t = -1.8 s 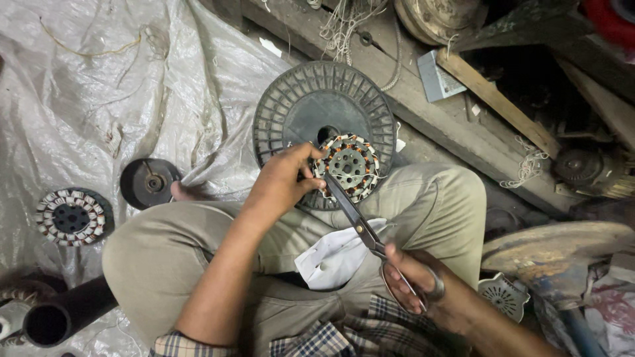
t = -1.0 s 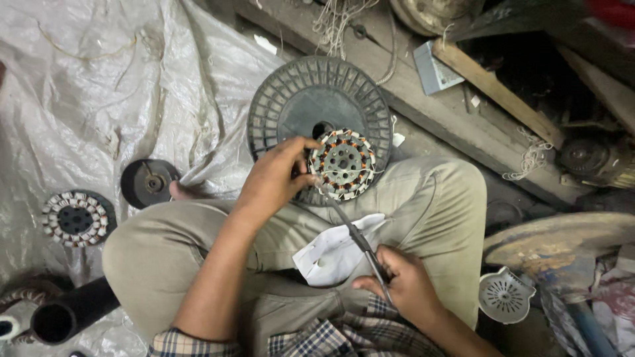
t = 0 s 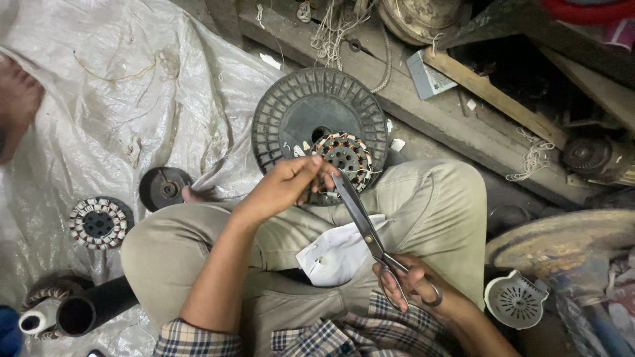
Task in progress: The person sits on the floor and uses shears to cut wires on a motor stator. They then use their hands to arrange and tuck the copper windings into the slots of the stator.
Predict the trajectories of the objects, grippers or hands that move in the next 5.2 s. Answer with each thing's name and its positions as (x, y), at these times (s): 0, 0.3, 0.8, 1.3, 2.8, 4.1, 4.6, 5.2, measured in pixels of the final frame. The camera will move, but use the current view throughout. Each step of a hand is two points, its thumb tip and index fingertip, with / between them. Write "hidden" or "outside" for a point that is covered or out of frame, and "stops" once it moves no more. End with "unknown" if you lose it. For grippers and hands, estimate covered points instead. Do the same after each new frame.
large metal shears: (371, 241) (369, 241) (367, 235) (366, 235) (379, 225) (359, 236) stops
left hand: (318, 162)/(336, 175) (325, 179)/(327, 181) (282, 134)/(270, 118) (317, 183)/(313, 168) (323, 178)/(320, 176) (313, 180)/(315, 173) (319, 178)/(318, 174) (319, 182)/(319, 178)
right hand: (425, 276)/(391, 286) (424, 276)/(371, 274) (420, 246)/(381, 280) (422, 235)/(391, 279) (424, 250)/(394, 269) (402, 257)/(381, 278) (407, 248)/(383, 278) (409, 246)/(382, 276)

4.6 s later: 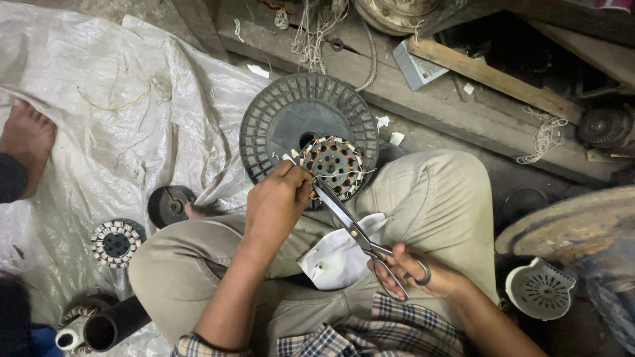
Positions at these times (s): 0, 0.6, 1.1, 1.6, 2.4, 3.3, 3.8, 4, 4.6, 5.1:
large metal shears: (359, 236) (358, 234) (354, 228) (352, 234) (353, 249) (379, 224) (376, 225) stops
left hand: (307, 184)/(306, 180) (307, 188)/(307, 184) (309, 188)/(308, 183) (299, 185)/(297, 178) (312, 199)/(309, 181) (311, 189)/(306, 185) (311, 188)/(307, 181) (310, 183)/(302, 174) (316, 187)/(314, 184) (312, 183)/(310, 177)
right hand: (406, 247)/(388, 279) (407, 245)/(387, 277) (398, 238)/(387, 268) (359, 277)/(374, 278) (362, 296)/(383, 257) (389, 264)/(388, 262) (384, 263)/(386, 264) stops

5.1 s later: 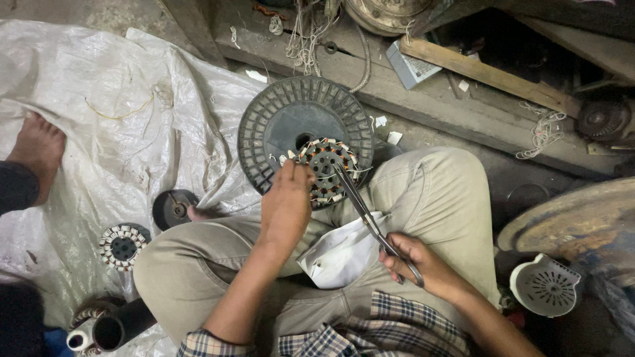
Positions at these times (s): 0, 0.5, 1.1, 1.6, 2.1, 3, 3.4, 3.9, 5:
left hand: (308, 183)/(306, 177) (313, 194)/(300, 187) (305, 189)/(298, 187) (308, 188)/(311, 175) (298, 183)/(291, 166) (307, 187)/(299, 170) (301, 181)/(297, 179) (296, 181)/(283, 179) (306, 184)/(300, 180)

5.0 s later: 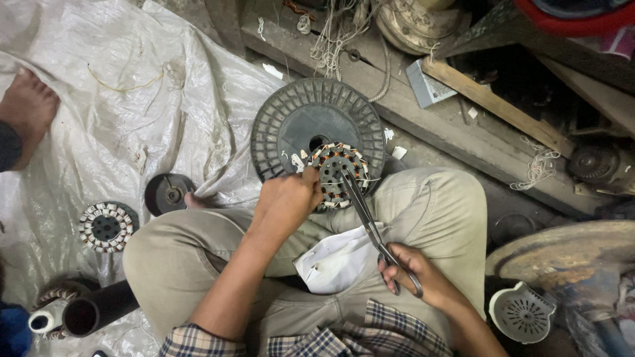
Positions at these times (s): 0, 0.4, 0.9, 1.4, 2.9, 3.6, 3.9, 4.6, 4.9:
thin white string: (333, 184) (333, 184) (329, 184) (250, 170) hidden hidden hidden hidden hidden
left hand: (317, 186)/(311, 181) (320, 192)/(315, 179) (291, 159)/(292, 164) (133, 149)/(131, 166) (316, 189)/(312, 183) (292, 175)/(288, 169) (302, 181)/(300, 172) (303, 187)/(302, 177) (309, 188)/(306, 181)

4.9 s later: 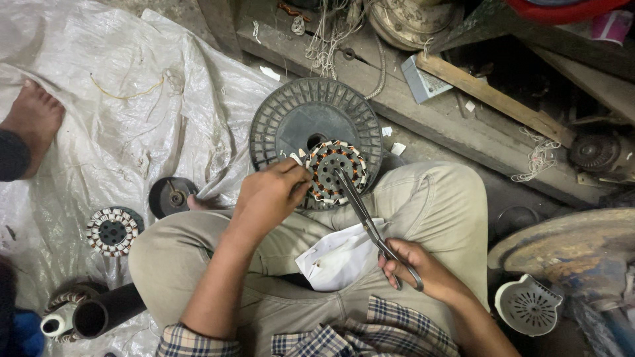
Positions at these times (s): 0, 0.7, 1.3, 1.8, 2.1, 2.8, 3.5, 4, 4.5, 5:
large metal shears: (372, 229) (372, 229) (376, 235) (374, 226) (352, 146) (341, 105) (345, 108) stops
left hand: (307, 186)/(303, 180) (304, 185)/(303, 179) (313, 182)/(317, 175) (296, 174)/(287, 165) (296, 173)/(294, 164) (314, 201)/(312, 200) (314, 199)/(305, 196) (312, 192)/(303, 188) (300, 187)/(300, 179) (296, 185)/(298, 179)
right hand: (381, 265)/(383, 267) (383, 264)/(384, 267) (385, 265)/(387, 272) (378, 267)/(383, 265) (370, 189)/(386, 167) (376, 144)/(373, 116) (343, 209)/(337, 195) (345, 209)/(341, 201) (346, 200)/(338, 195) (350, 207)/(346, 201)

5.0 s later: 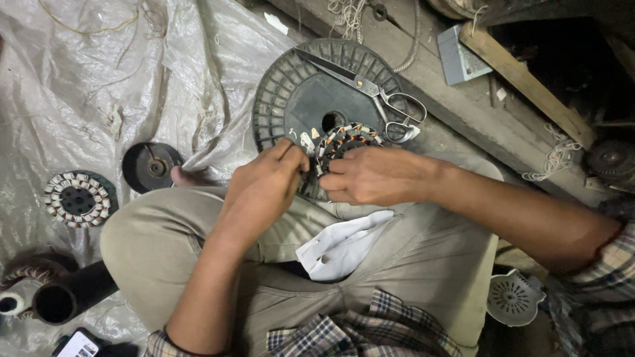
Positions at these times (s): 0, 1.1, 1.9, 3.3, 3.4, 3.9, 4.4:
right hand: (353, 199)/(350, 192) (355, 188)/(326, 179) (342, 197)/(331, 183) (337, 194)/(335, 185) (339, 189)/(336, 181) (338, 194)/(334, 185) (345, 179)/(338, 165)

